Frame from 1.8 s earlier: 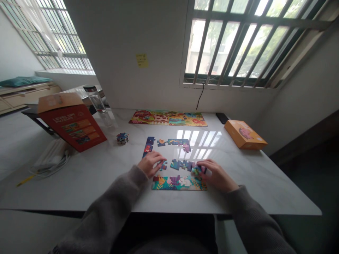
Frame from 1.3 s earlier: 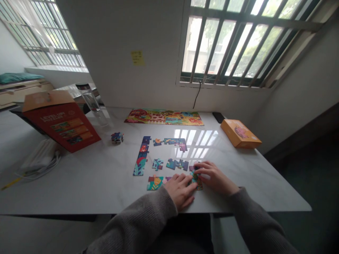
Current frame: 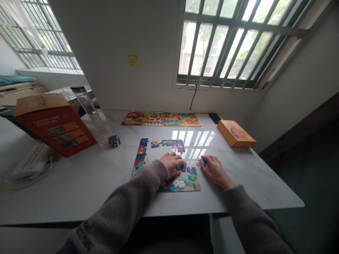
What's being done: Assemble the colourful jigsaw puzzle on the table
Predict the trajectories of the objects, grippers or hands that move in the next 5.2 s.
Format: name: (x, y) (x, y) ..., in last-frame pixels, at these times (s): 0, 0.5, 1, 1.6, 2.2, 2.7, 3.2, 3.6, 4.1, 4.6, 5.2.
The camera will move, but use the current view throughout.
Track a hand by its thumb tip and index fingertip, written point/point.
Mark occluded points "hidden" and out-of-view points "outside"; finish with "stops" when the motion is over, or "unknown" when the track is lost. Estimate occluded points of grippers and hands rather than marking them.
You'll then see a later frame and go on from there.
pink and purple puzzle piece: (201, 162) (201, 161) (199, 158) (197, 155) (197, 156) (196, 156) (193, 155) (184, 154) (179, 157) (196, 146) (189, 154)
teal puzzle piece: (172, 167) (166, 163) (160, 160) stops
dark blue puzzle piece: (182, 167) (172, 158) (169, 154) stops
light blue leaf puzzle piece: (154, 168) (154, 168) (154, 168) (148, 165) (149, 164) (158, 159) (159, 155) hidden hidden hidden hidden
left hand: (181, 173)/(184, 164) (170, 161)/(172, 156) (158, 149)/(161, 144) (147, 170)/(152, 159) (145, 169)/(149, 161) (154, 161)/(157, 155) (165, 154)/(167, 152) (182, 159)/(180, 157) (177, 152)/(179, 152) (172, 150)/(173, 148) (167, 150)/(169, 148)
right hand: (203, 165)/(201, 158) (203, 165)/(201, 157) (200, 161)/(197, 153) (194, 154)/(191, 149) (198, 158)/(200, 154) (196, 155)/(196, 154) (193, 151)/(195, 151) (186, 152)/(187, 146) (182, 157)/(183, 151) (197, 147)/(201, 152) (189, 153)/(190, 151)

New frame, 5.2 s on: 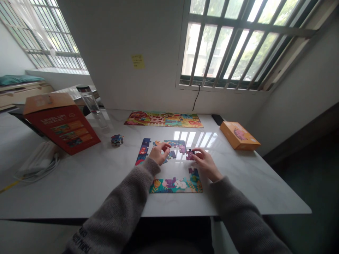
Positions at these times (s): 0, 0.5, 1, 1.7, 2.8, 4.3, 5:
pink and purple puzzle piece: (191, 155) (191, 162) (185, 160) (185, 161) (184, 161) (183, 163) (182, 163)
left hand: (169, 150)/(171, 148) (172, 157)/(175, 156) (166, 155)/(167, 151) (167, 160)/(167, 154) (150, 153)/(152, 147) (140, 160)/(143, 157) (149, 149)/(151, 144)
right hand: (191, 154)/(192, 152) (192, 159)/(194, 159) (188, 157)/(188, 157) (188, 163)/(187, 158) (187, 161)/(185, 158) (189, 161)/(186, 160) (187, 163)/(184, 163)

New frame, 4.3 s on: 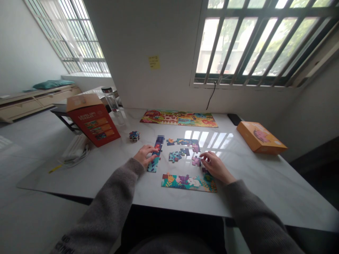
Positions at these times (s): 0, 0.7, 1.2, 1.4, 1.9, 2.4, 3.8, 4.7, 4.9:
teal puzzle piece: (177, 157) (177, 157) (177, 157) (177, 157) (177, 157) (179, 157) (171, 148) (165, 145) (164, 140)
light blue leaf puzzle piece: (173, 157) (173, 157) (169, 150) (164, 146) (166, 149) (165, 150) (173, 155) stops
left hand: (155, 155)/(158, 153) (163, 146)/(165, 141) (166, 155)/(167, 149) (161, 150)/(161, 146) (166, 153)/(165, 149) (166, 153)/(165, 149) (168, 154)/(170, 144) (163, 150)/(165, 142) (162, 144)/(164, 137)
right hand: (203, 159)/(200, 159) (201, 162)/(197, 162) (201, 161)/(197, 161) (201, 160)/(197, 160) (186, 159)/(183, 155) (180, 160)/(181, 154) (186, 146)/(183, 144) (187, 155)/(183, 156) (183, 153)/(180, 151)

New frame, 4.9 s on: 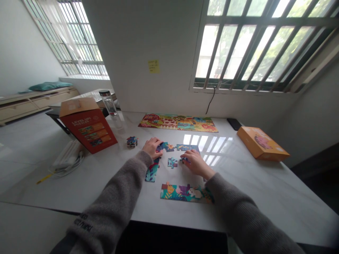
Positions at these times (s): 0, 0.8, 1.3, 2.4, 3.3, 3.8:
teal puzzle piece: (163, 146) (160, 146) (169, 146) (179, 147) stops
orange and navy puzzle piece: (171, 147) (177, 150) (182, 164) stops
left hand: (161, 151)/(163, 143) (158, 151)/(160, 144) (167, 150)/(169, 144) (174, 155)/(176, 151) (177, 152)/(178, 149) (153, 146)/(155, 140)
right hand: (184, 161)/(180, 159) (178, 154)/(174, 149) (184, 162)/(182, 159) (190, 157)/(187, 152) (196, 153)/(192, 153) (209, 149)/(205, 146)

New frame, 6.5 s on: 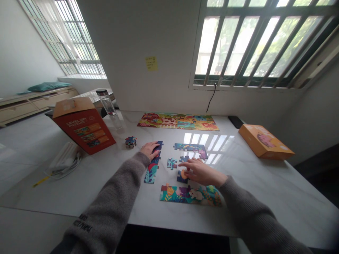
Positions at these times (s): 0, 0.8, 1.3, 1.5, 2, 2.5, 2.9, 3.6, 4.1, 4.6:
dark blue puzzle piece: (183, 159) (183, 159) (183, 160) (183, 160) (183, 161) (185, 160) (182, 157) (171, 148) (164, 145) (164, 145)
orange and navy puzzle piece: (183, 176) (188, 173) (186, 168) (185, 161) (183, 177) stops
left hand: (158, 151)/(159, 145) (158, 151)/(159, 145) (157, 151)/(159, 145) (157, 151)/(159, 145) (157, 151)/(159, 145) (157, 151)/(159, 146) (164, 149)/(165, 146) (168, 147)/(168, 143) (157, 150)/(161, 147) (160, 151)/(162, 145)
right hand: (187, 173)/(178, 167) (191, 178)/(184, 167) (186, 172)/(182, 167) (187, 159)/(183, 157) (187, 167)/(183, 167) (189, 165)/(188, 157) (186, 154)/(182, 150) (172, 153)/(170, 147) (167, 147)/(165, 145) (167, 146)/(164, 144)

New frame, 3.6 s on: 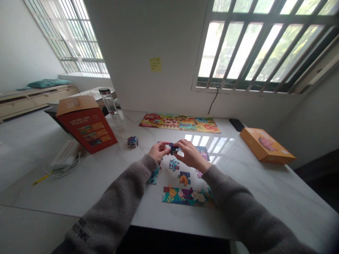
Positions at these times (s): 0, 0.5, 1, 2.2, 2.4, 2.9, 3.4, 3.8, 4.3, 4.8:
teal puzzle piece: hidden hidden hidden (181, 147) (180, 147) (177, 146) stops
dark blue puzzle piece: (174, 149) (166, 146) stops
left hand: (171, 148)/(170, 144) (158, 150)/(163, 148) (162, 152)/(164, 146) (166, 155)/(167, 146) (166, 154)/(168, 147) (167, 155)/(168, 147) (167, 155)/(168, 147) (167, 155)/(168, 147) (168, 154)/(169, 147) (172, 154)/(172, 147)
right hand: (174, 155)/(173, 148) (169, 148)/(167, 146) (169, 147)/(166, 145) (182, 151)/(180, 145) (179, 151)/(176, 144) (177, 150)/(173, 143) (175, 150)/(171, 144) (175, 149)/(172, 144) (174, 149)/(172, 147) (186, 146)/(183, 144)

